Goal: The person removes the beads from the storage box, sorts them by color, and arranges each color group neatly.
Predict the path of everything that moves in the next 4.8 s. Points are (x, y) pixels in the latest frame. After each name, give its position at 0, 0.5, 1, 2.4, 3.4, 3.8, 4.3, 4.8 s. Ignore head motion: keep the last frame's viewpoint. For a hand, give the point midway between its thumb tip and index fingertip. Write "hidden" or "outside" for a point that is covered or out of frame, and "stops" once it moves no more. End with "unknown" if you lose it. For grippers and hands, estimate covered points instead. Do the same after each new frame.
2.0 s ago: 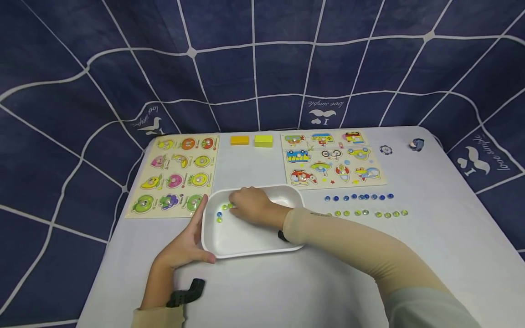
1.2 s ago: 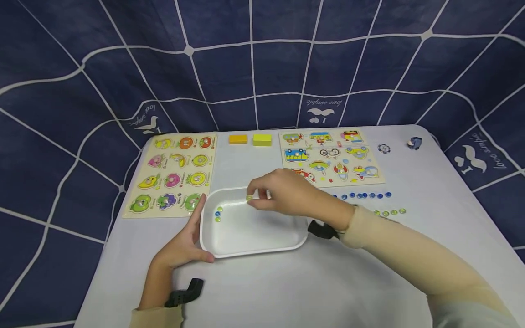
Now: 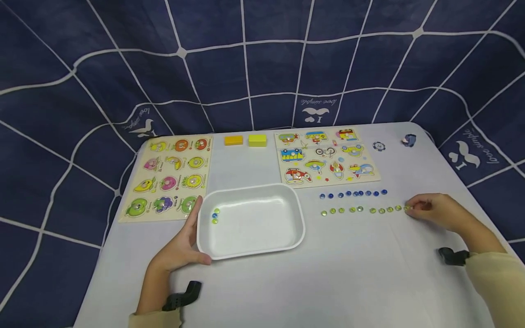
yellow-green glass bead: (217, 210) (217, 210) (217, 210) (220, 212) (400, 188) (417, 206) (412, 207) (412, 207)
right hand: (409, 213) (360, 188) (243, 201) (217, 217) (401, 191) (420, 209) (414, 208) (324, 176)

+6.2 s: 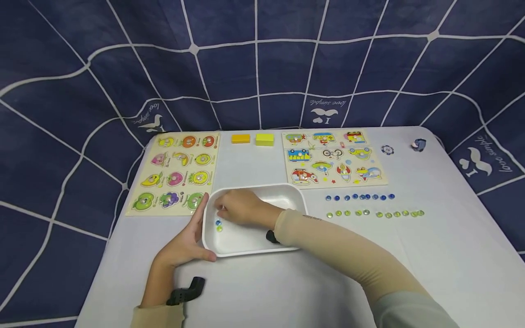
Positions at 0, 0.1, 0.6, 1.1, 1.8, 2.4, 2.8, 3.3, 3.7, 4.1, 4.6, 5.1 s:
blue glass bead: (218, 222) (218, 222) (219, 226) (295, 185) (400, 193) stops
yellow-green glass bead: (219, 229) (219, 229) (219, 229) (219, 229) (219, 229) (219, 229) (219, 229) (219, 229) (219, 229) (221, 244) (304, 196) (424, 194)
right hand: (213, 217) (213, 222) (214, 233) (290, 189) (399, 192) (383, 177) (288, 181) (219, 234) (217, 247) (220, 249) (295, 205) (420, 196)

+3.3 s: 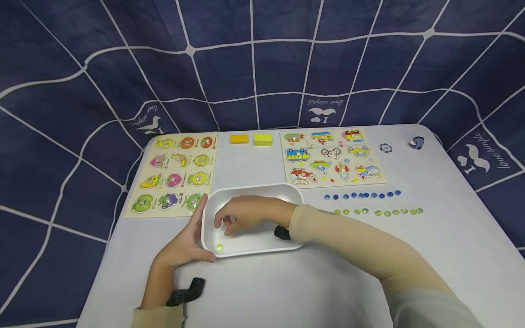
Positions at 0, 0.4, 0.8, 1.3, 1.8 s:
yellow-green glass bead: (219, 247) (219, 247) (218, 244) (295, 196) (420, 192)
right hand: (218, 234) (216, 247) (219, 249) (292, 204) (417, 194)

